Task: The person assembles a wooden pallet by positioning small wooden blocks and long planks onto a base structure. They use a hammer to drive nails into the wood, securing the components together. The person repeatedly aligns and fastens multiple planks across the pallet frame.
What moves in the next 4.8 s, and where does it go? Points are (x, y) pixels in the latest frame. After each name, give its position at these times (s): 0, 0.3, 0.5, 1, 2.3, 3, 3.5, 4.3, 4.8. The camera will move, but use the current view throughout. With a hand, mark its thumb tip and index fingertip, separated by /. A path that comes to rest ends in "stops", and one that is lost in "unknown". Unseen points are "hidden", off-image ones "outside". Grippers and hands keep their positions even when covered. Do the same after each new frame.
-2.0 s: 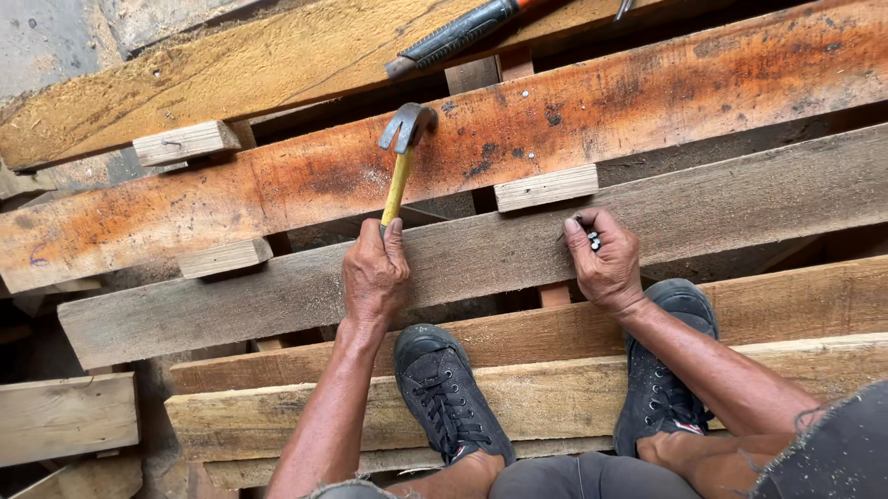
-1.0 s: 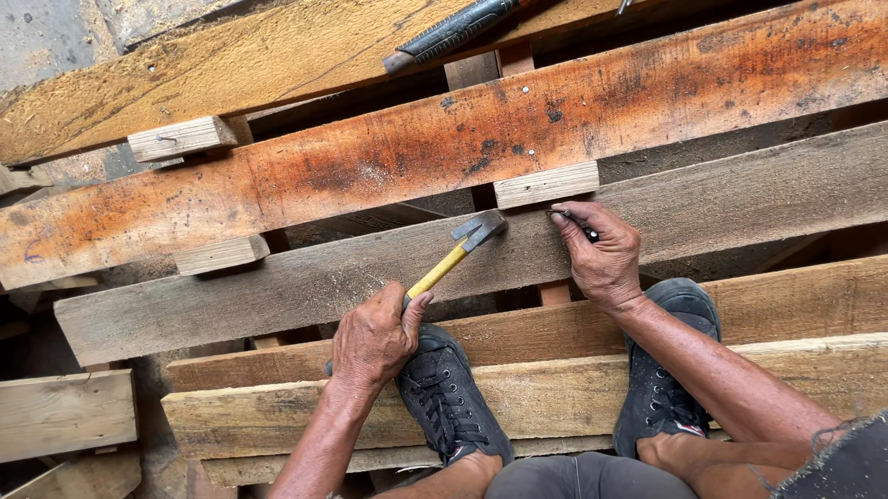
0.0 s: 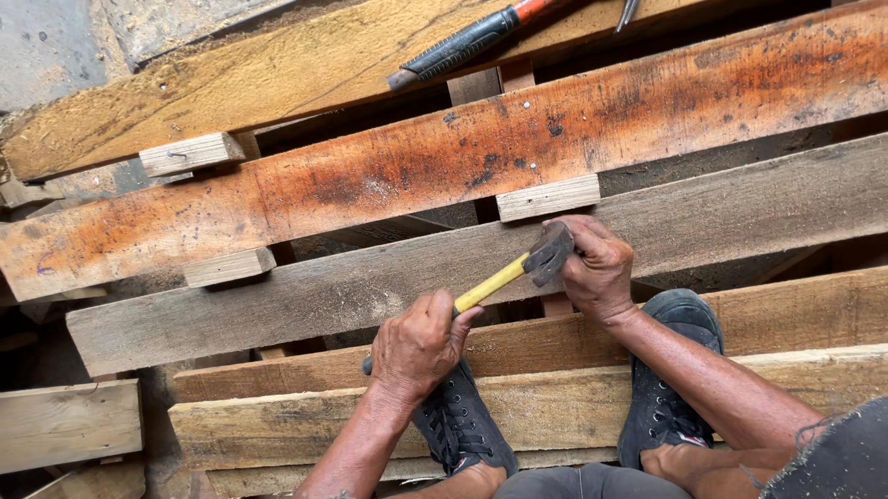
yellow-handled claw hammer: (481, 291) (476, 292) (461, 297) (437, 296) (471, 285) (473, 279) (471, 286) (505, 312) (474, 273)
left hand: (479, 312)/(450, 315) (476, 313)/(441, 319) (456, 319)/(426, 329) (435, 318)/(408, 328) (466, 307)/(437, 304) (467, 302)/(433, 304) (468, 309)/(435, 314) (488, 332)/(463, 325) (468, 295)/(438, 295)
right hand: (551, 231)/(548, 233) (560, 231)/(550, 225) (554, 234)/(551, 223) (578, 236)/(605, 263) (582, 231)/(603, 253) (581, 226)/(599, 251) (579, 224)/(617, 256) (583, 228)/(610, 250) (587, 231)/(609, 253)

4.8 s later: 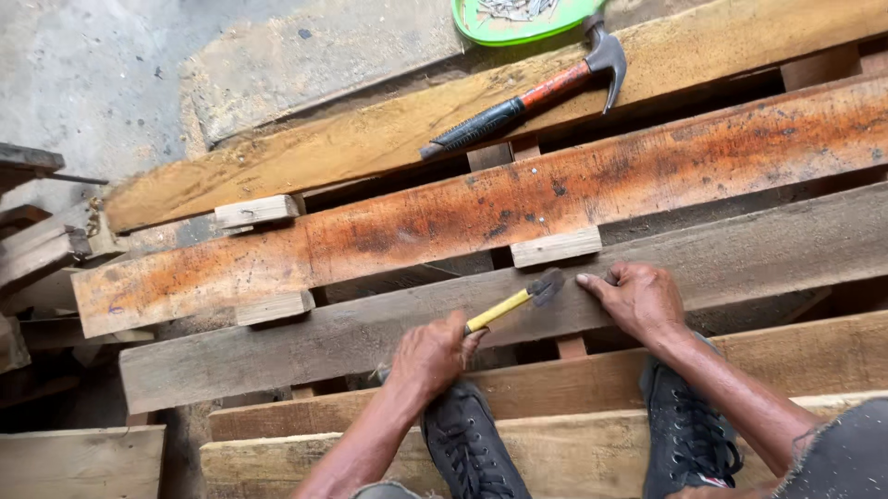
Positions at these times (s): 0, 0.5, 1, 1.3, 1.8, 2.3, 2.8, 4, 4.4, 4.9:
yellow-handled claw hammer: (488, 316) (485, 314) (477, 317) (470, 324) (487, 338) (493, 350) (499, 357) (492, 338) (495, 332) (514, 360)
steel nail: hidden (609, 267) (582, 279) (571, 308) (570, 314) stops
left hand: (484, 335)/(456, 337) (477, 333)/(449, 337) (473, 332)/(449, 341) (464, 341)/(439, 352) (476, 355)/(451, 359) (481, 366)/(456, 370) (495, 371)/(467, 369) (480, 356)/(453, 356) (487, 348)/(454, 350) (503, 375)/(478, 363)
right hand: (588, 280)/(609, 301) (615, 272)/(607, 267) (588, 273)/(586, 275) (569, 313)/(561, 312) (562, 314)/(559, 314) (566, 315)/(564, 323) (581, 302)/(569, 299) (589, 279)/(613, 292) stops

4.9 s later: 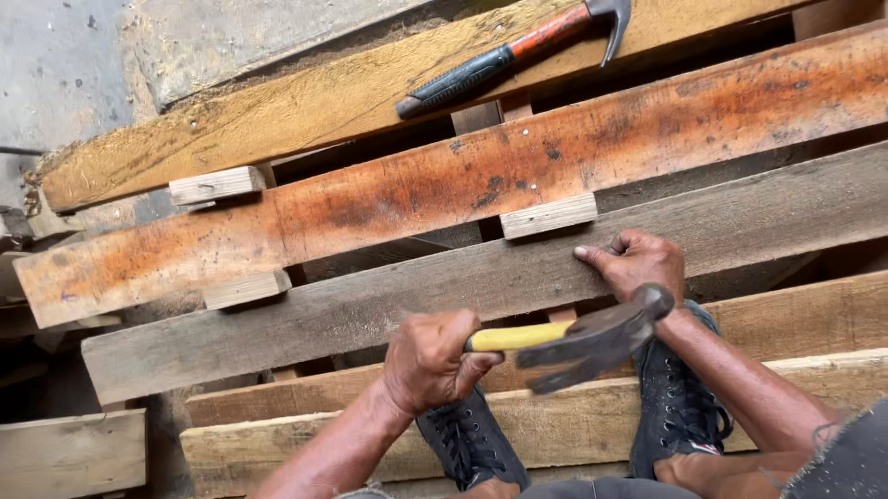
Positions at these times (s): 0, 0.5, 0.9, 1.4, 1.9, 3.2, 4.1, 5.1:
yellow-handled claw hammer: (509, 338) (485, 308) (486, 308) (508, 328) (448, 304) stops
small wooden spacer block: (247, 288) (247, 288) (247, 288) (247, 288) (247, 288) (230, 300) (391, 203) (418, 177)
small wooden spacer block: (548, 215) (548, 215) (548, 215) (548, 215) (548, 215) (551, 217) (581, 160) (584, 133)
left hand: (500, 358)/(472, 345) (479, 324)/(447, 327) (479, 324)/(448, 318) (496, 346)/(465, 336) (436, 322)/(407, 315) (268, 284)/(189, 291) (436, 185)/(360, 197) (269, 193)/(161, 194)
right hand: (580, 247)/(608, 264) (585, 249)/(610, 262) (586, 249)/(612, 262) (585, 247)/(610, 260) (585, 214)/(616, 214) (578, 214)/(587, 220) (615, 135)/(627, 156) (667, 124)/(656, 163)

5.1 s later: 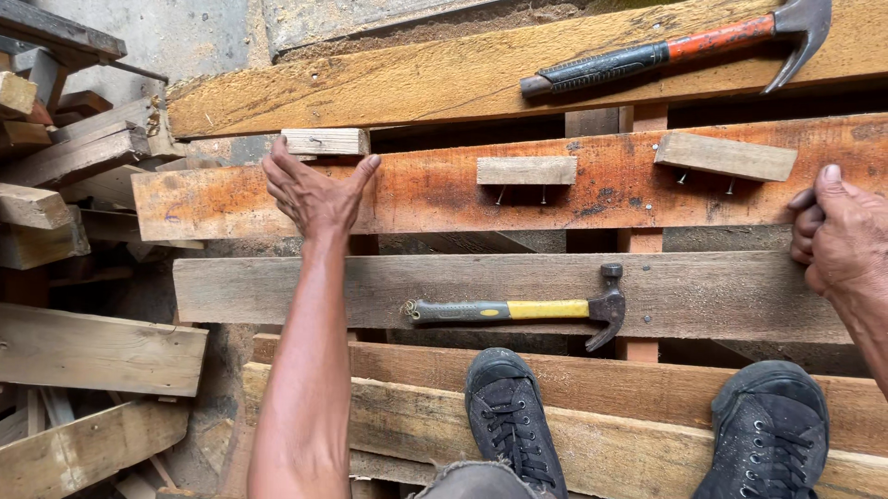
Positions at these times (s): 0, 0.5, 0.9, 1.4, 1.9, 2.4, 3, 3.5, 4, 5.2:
yellow-handled claw hammer: (527, 310) (527, 310) (526, 308) (522, 315) (517, 319) (540, 340) (543, 334) (556, 371) (562, 423) (548, 448)
small wooden block with bent nail: (325, 141) (475, 208) (558, 292) (572, 309) (566, 302) (589, 338) (594, 334) (614, 388) (571, 480) outside
bunch of steel nails: hidden (739, 275) (715, 277) (688, 280) hidden hidden hidden hidden hidden hidden
left hand: (375, 157)/(280, 139) (511, 223)/(445, 197) (592, 344)/(550, 275) (545, 328)/(549, 299) (547, 328)/(548, 297) (581, 351)/(581, 331) (590, 351)/(584, 325) (586, 393)/(585, 362) (557, 479)/(537, 467) outside/(538, 476)
right hand: (832, 164)/(803, 205) (708, 244)/(709, 260) (605, 293)/(613, 255) (652, 270)/(661, 268) (628, 430)/(638, 392) (657, 438)/(662, 441) (663, 431)/(664, 438) (662, 411)/(703, 426) (666, 399)/(710, 424) (687, 412)/(719, 426)

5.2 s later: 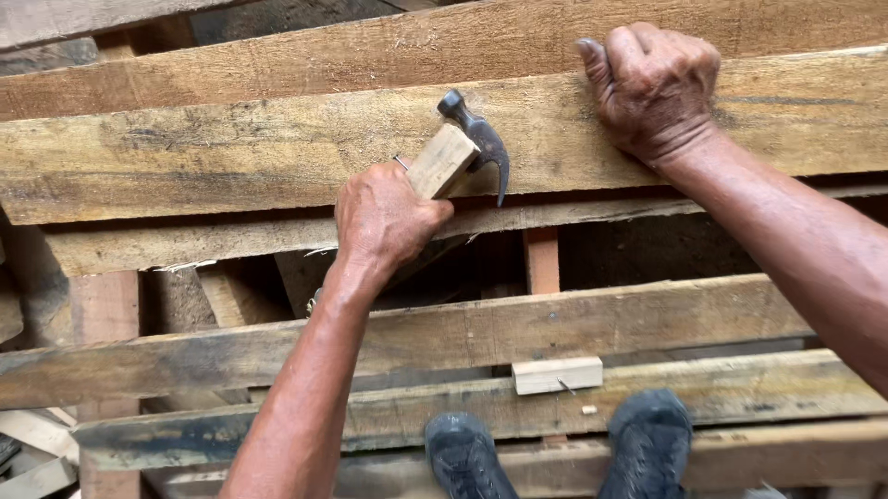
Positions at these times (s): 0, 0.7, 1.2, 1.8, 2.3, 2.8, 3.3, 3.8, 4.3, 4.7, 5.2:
yellow-handled claw hammer: (430, 180) (418, 430) (411, 385) (411, 401) stops
small wooden block with bent nail: (434, 168) (435, 420) (424, 395) (230, 347) (214, 320) (213, 312) (213, 304) (199, 327) (200, 332) (202, 332) (205, 339)
small wooden block with bent nail: (558, 374) (558, 374) (558, 372) (565, 374) (563, 377) (567, 378) (566, 378) (565, 373) (564, 370) (565, 369) (593, 353)
left hand: (442, 208)/(413, 200) (429, 430)/(418, 415) (425, 406)/(396, 393) (244, 365)/(219, 341) (188, 313)/(185, 306) (160, 291)/(138, 286) (257, 300)/(237, 295) (249, 310)/(222, 310) (246, 314)/(250, 309) (257, 319)/(206, 310) (274, 327)/(200, 302)
right hand: (583, 41)/(624, 68) (575, 230)/(568, 223) (555, 380)/(572, 362) (579, 388)/(589, 368) (577, 398)/(579, 359) (582, 395)/(579, 356) (581, 394)/(578, 354) (582, 391)/(579, 349) (580, 388)/(582, 348) (582, 385)/(581, 345) (603, 369)/(595, 329)

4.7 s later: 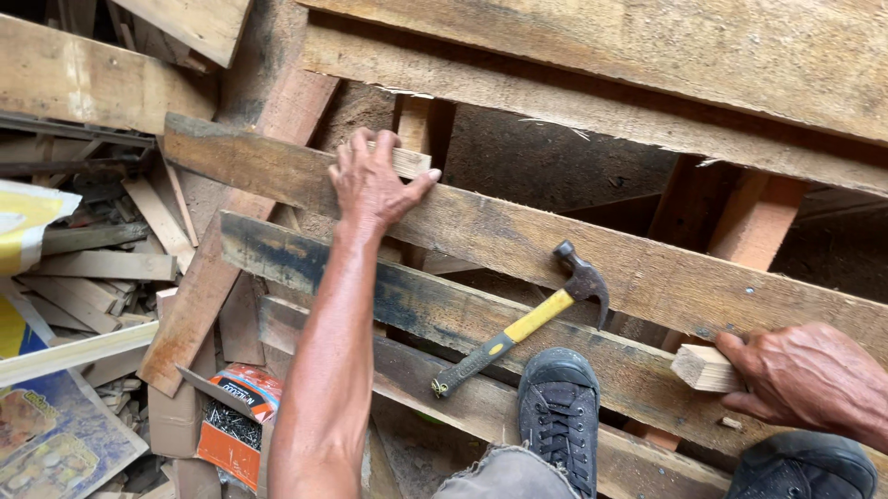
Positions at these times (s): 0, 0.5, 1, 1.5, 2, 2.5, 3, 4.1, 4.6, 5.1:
small wooden block with bent nail: (388, 159) (397, 160) (415, 153) stops
small wooden block with bent nail: (717, 370) (743, 378) (725, 262) (766, 233) (757, 240) (790, 257) (801, 250) stops
long yellowish wooden plank: (680, 49) (680, 49) (680, 49) (680, 49) (680, 49) (680, 49) (680, 49) (680, 49) (824, 2) outside
left hand: (436, 172)/(396, 146) (456, 180)/(404, 129) (700, 285)/(696, 240) (739, 228)/(720, 204) (726, 242)/(708, 210) (750, 261)/(735, 235) (724, 158)/(653, 153) (630, 81)/outside (668, 86)/outside outside
right hand: (724, 401)/(742, 358) (740, 406)/(749, 359) (709, 308)/(804, 305) (845, 222)/(849, 265) (802, 260)/(803, 263) (826, 274)/(822, 285) outside outside outside outside

